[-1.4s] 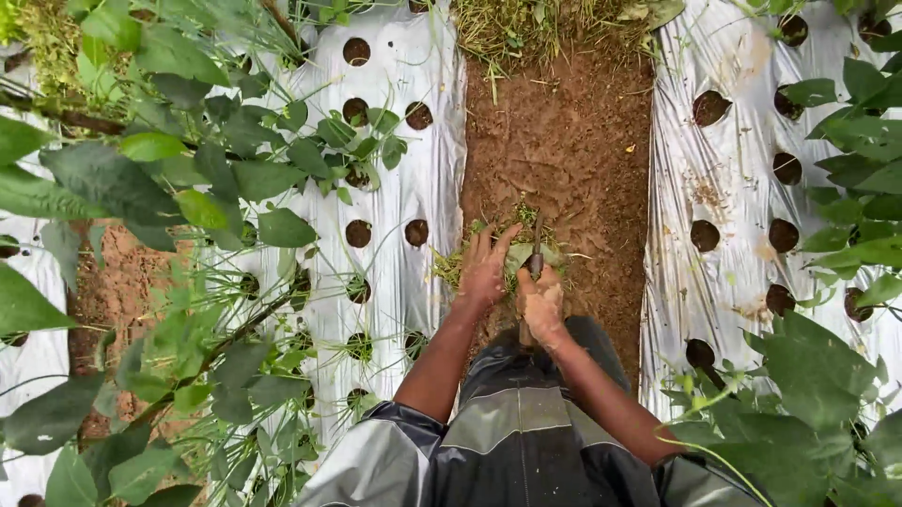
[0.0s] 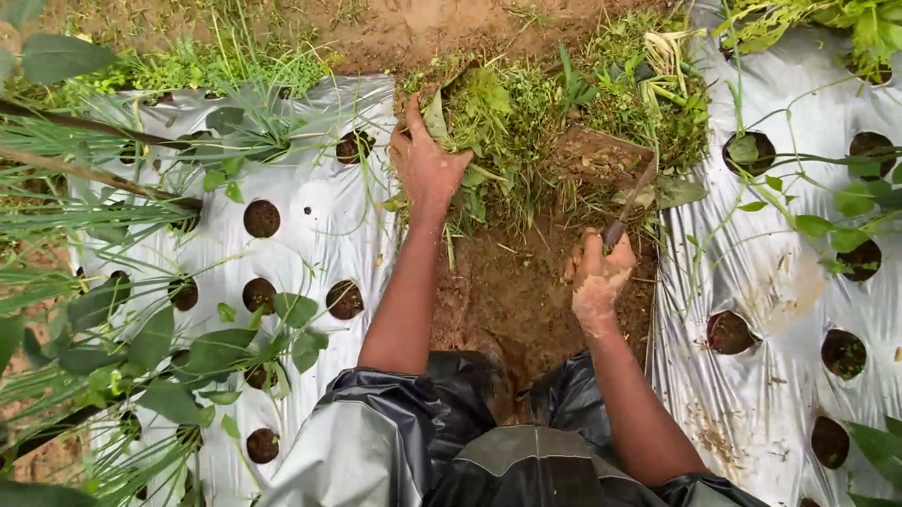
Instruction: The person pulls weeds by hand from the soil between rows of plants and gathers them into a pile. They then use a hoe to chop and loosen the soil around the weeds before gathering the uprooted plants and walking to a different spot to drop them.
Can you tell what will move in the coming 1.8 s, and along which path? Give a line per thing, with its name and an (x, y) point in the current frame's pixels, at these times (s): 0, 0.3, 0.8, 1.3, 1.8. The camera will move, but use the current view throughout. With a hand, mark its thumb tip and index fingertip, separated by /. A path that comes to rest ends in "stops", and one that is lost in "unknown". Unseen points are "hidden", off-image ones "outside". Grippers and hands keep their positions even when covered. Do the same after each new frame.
small hand hoe: (623, 218) (581, 196) (542, 191) stops
bunch of pulled weeds: (468, 113) (449, 120) (451, 145) stops
left hand: (469, 155)/(414, 99) (465, 172)/(437, 144) (503, 170)/(494, 144) (499, 186)/(523, 159) (490, 163)/(495, 142)
right hand: (588, 230)/(583, 240) (558, 206)/(554, 215) (525, 201)/(523, 203) stops

